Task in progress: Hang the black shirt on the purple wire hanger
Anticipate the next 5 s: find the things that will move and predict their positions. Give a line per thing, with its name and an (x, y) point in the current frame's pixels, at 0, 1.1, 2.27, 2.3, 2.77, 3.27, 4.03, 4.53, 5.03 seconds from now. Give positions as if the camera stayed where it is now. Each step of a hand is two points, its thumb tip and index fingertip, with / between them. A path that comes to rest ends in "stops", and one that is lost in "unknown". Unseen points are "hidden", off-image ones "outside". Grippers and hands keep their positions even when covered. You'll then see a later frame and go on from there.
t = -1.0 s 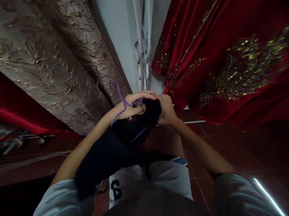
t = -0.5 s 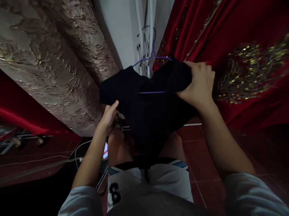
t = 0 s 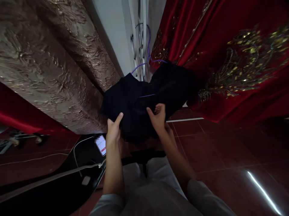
black shirt: (144, 105) (147, 102) (154, 94) (153, 94) (149, 121) (146, 121) (141, 111) (158, 103) (151, 106)
left hand: (122, 113)/(118, 109) (148, 123)/(148, 123) unknown
right hand: (151, 109)/(157, 107) (153, 91)/(152, 98) (140, 105)/(141, 111) (142, 105)/(142, 112) (143, 119)/(147, 110) (150, 90)/(146, 90) (159, 100)/(157, 99) unknown

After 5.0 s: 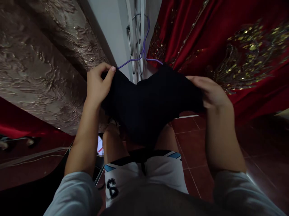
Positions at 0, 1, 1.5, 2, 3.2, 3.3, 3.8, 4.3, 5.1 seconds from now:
black shirt: (149, 105) (119, 127) (141, 100) (144, 106) (137, 103) (137, 102) (140, 103) (146, 95) (138, 127)
purple wire hanger: (143, 61) (90, 103) (122, 41) (133, 63) stops
left hand: (115, 68)/(115, 71) (91, 99)/(92, 103) (93, 68)/(95, 59) (135, 114)/(137, 113) (144, 119)/(142, 122) (144, 118)/(143, 121) (140, 81)/(138, 81) (104, 97)/(103, 100) (131, 120)/(134, 120)
right hand: (190, 72)/(176, 82) (148, 102)/(147, 102) (188, 45)/(183, 54) (190, 86)/(193, 81) (140, 77)/(137, 89) (140, 70)/(137, 84) (141, 84)/(142, 94) (131, 111)/(136, 116) (138, 107)/(138, 108)

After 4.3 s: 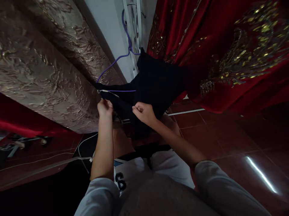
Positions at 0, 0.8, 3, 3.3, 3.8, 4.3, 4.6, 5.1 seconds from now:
black shirt: (148, 91) (142, 123) (149, 95) (159, 80) (155, 82) (137, 134) (137, 140) (136, 102)
purple wire hanger: (131, 57) (131, 57) (134, 56) (128, 48) (129, 49) (117, 101) (137, 113) (160, 57)
left hand: (106, 95)/(106, 98) (134, 116)/(137, 117) (114, 71)/(110, 79) (114, 66)/(105, 82) (118, 69)/(112, 77) (125, 91)/(130, 94) (149, 107)/(159, 109) (99, 94)/(113, 92)
right hand: (134, 108)/(139, 113) (141, 104)/(140, 104) (200, 61)/(185, 67) outside (266, 22)/(230, 12) (154, 115)/(148, 110) (142, 116)/(144, 94) (165, 94)/(179, 67)

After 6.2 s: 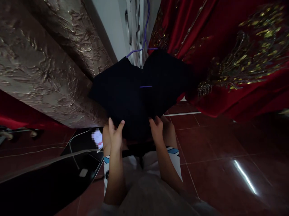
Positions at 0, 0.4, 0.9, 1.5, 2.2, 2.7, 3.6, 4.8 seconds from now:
black shirt: (141, 97) (144, 94) (142, 94) (140, 94) (143, 91) (155, 88) (146, 114) (146, 102)
left hand: (125, 121)/(115, 112) (147, 126)/(149, 125) (144, 126)/(148, 123) (146, 115)/(149, 116) (109, 66)/(108, 64) unknown
right hand: (149, 117)/(150, 120) (148, 122)/(149, 128) (148, 125)/(149, 129) (157, 64)/(152, 76) (144, 95)/(147, 103) (153, 111)/(154, 116) (148, 90)/(143, 86) (185, 87)/(210, 62)

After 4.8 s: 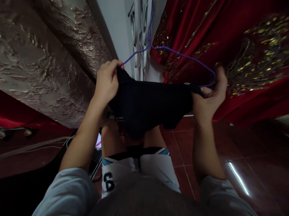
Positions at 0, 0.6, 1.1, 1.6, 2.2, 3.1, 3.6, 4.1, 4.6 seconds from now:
black shirt: (149, 105) (155, 102) (147, 99) (154, 88) (121, 140) (139, 100) (141, 97) stops
purple wire hanger: (150, 52) (147, 54) (147, 56) (166, 24) (108, 122) (135, 55) stops
left hand: (120, 70)/(125, 71) (125, 64)/(127, 59) (119, 79)/(121, 75) (112, 81)/(121, 74) (110, 129)/(118, 126) (129, 109)/(130, 95) (136, 113)/(138, 109) (141, 124)/(135, 119) (143, 130)/(143, 125)

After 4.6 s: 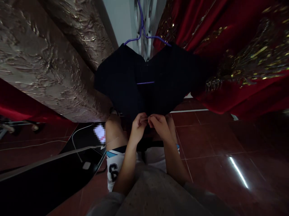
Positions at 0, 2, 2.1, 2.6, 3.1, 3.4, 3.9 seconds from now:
black shirt: (145, 89) (157, 89) (155, 97) (141, 119) (144, 111) (147, 102) (145, 100)
purple wire hanger: (143, 40) (143, 40) (143, 40) (143, 40) (143, 40) (143, 40) (152, 35)
left hand: (146, 122)/(147, 117) (125, 95)/(127, 97) (127, 95)/(128, 98) (140, 98)/(140, 95) (138, 122)/(134, 122) (119, 102)/(116, 100) (104, 91)/(100, 91)
right hand: (150, 119)/(149, 124) (153, 113)/(151, 116) (157, 112)/(155, 115) (138, 105)/(136, 105) (154, 78)/(151, 80) (173, 73)/(182, 79) (170, 77)/(178, 83)

